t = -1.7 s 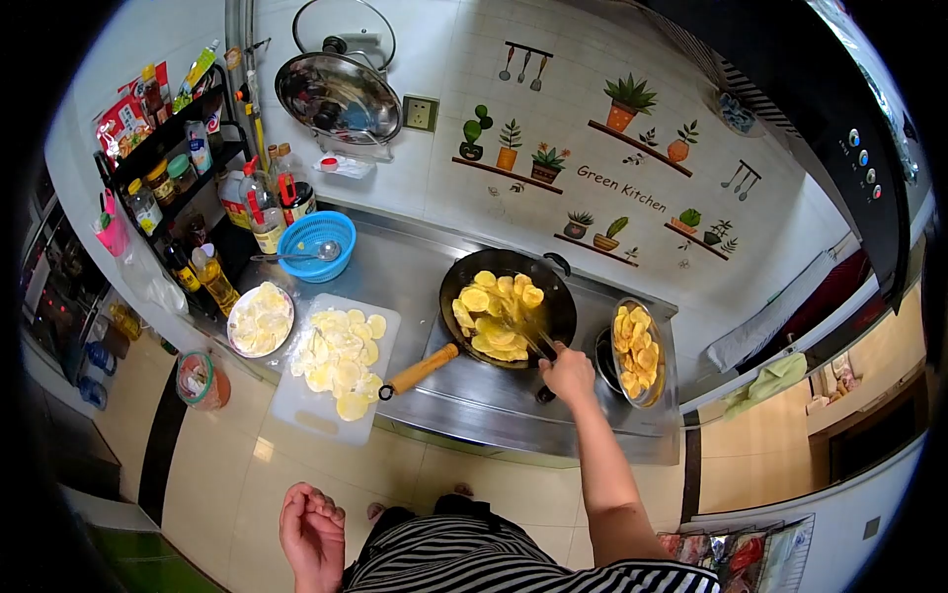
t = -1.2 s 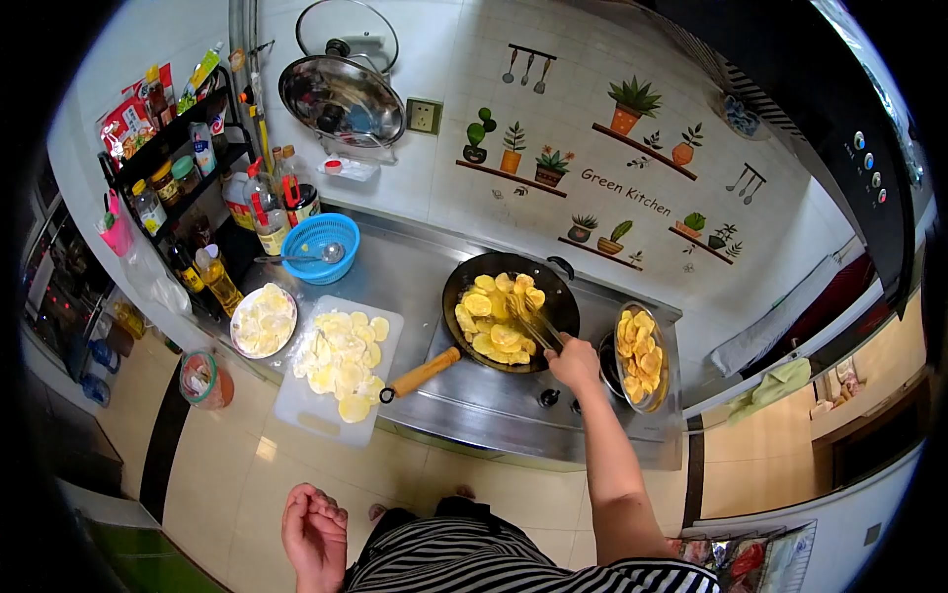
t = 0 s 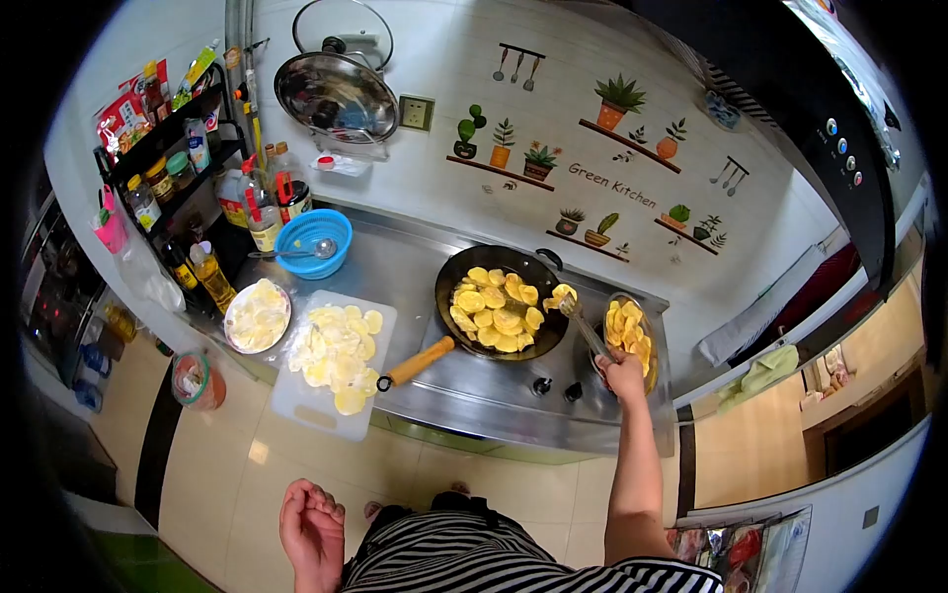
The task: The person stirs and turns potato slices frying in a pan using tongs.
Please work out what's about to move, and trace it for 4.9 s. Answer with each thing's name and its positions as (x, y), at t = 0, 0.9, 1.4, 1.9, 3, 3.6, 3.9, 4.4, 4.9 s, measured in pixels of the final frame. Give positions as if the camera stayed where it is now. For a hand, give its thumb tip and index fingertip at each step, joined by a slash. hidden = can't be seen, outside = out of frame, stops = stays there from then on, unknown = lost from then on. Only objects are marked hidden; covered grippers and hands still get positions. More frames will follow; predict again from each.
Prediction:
metal slotted tongs: (587, 329) (587, 334) (587, 334) (590, 337) (587, 334) (553, 333) (556, 329) (586, 331) (583, 333)
right hand: (599, 358)/(607, 352) (600, 362)/(602, 367) (601, 365)/(608, 358) (603, 365)/(608, 359) (599, 370)/(613, 354) (560, 366)/(572, 342) (574, 366)/(584, 344) (595, 362)/(606, 347) (592, 364)/(606, 351)

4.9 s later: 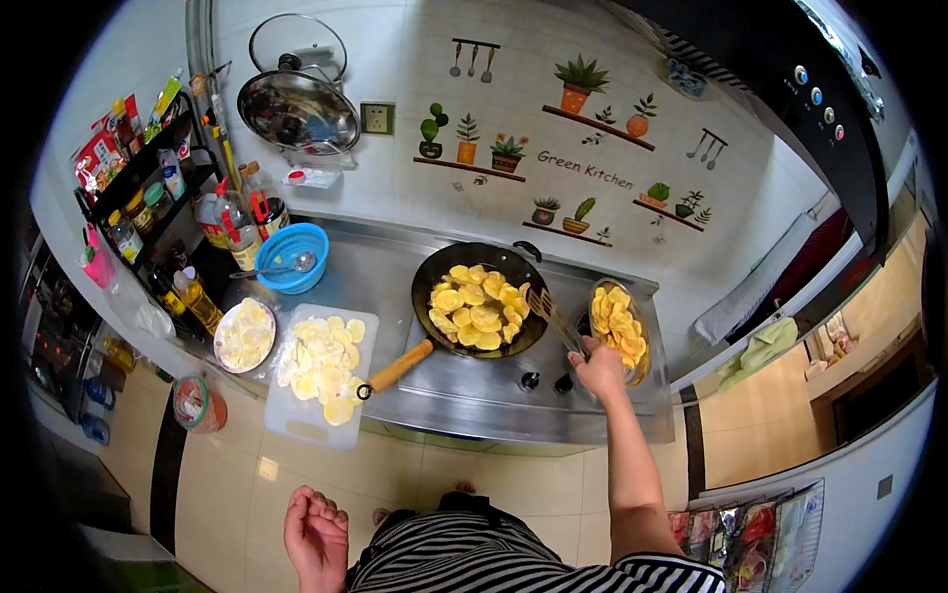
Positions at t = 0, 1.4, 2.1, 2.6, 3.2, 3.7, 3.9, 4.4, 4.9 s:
metal slotted tongs: (563, 325) (570, 321) (569, 320) (569, 315) (626, 330) (626, 340) (588, 346) (493, 334) (516, 291)
browned potato slice: hidden (542, 293) (544, 292) (544, 289) (609, 302) hidden hidden hidden hidden
left hand: (298, 498)/(306, 492) (306, 494)/(314, 489) (303, 493)/(310, 489) (308, 486)/(315, 482) (340, 463)/(347, 459) (359, 464)/(370, 462) (354, 470)/(364, 468) (329, 482)/(337, 480) (312, 494)/(320, 489)
right hand: (575, 356)/(589, 341) (583, 349)/(595, 336) (583, 349)/(596, 337) (582, 348)/(595, 335) (630, 361)/(642, 352) (632, 363)/(626, 372) (599, 362)/(593, 378) (518, 362)/(534, 349) (525, 315)/(544, 313)

